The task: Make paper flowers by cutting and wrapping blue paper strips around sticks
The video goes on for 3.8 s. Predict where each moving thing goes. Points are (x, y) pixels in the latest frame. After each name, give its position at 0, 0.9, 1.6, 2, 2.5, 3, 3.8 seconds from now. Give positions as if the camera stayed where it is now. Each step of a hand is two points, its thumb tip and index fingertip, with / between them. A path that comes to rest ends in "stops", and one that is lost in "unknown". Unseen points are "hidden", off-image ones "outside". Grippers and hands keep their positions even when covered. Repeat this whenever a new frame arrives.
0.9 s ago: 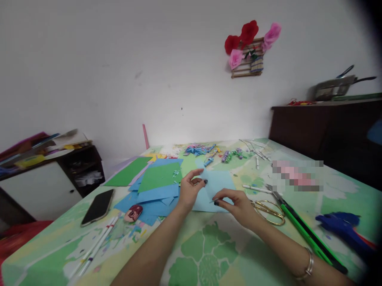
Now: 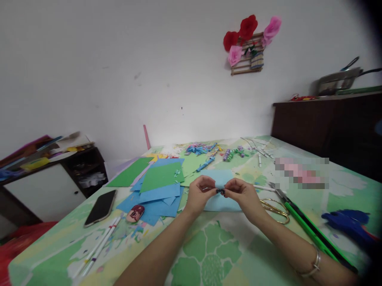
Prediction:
small light blue paper strip: (220, 187) (220, 188) (219, 188) (221, 189) (220, 187) (213, 187) (211, 181)
gold scissors: (270, 209) (270, 209) (270, 209) (270, 209) (270, 209) (268, 208) (242, 203)
left hand: (221, 190)/(214, 183) (221, 192)/(215, 181) (216, 194)/(211, 177) (218, 198)/(213, 179) (219, 188)/(213, 183) (212, 188)/(209, 184) (209, 186)/(209, 178)
right hand: (222, 191)/(227, 188) (222, 193)/(224, 186) (226, 192)/(227, 184) (222, 196)/(227, 198) (223, 194)/(227, 199) (274, 210)/(263, 200) (229, 203)/(239, 208)

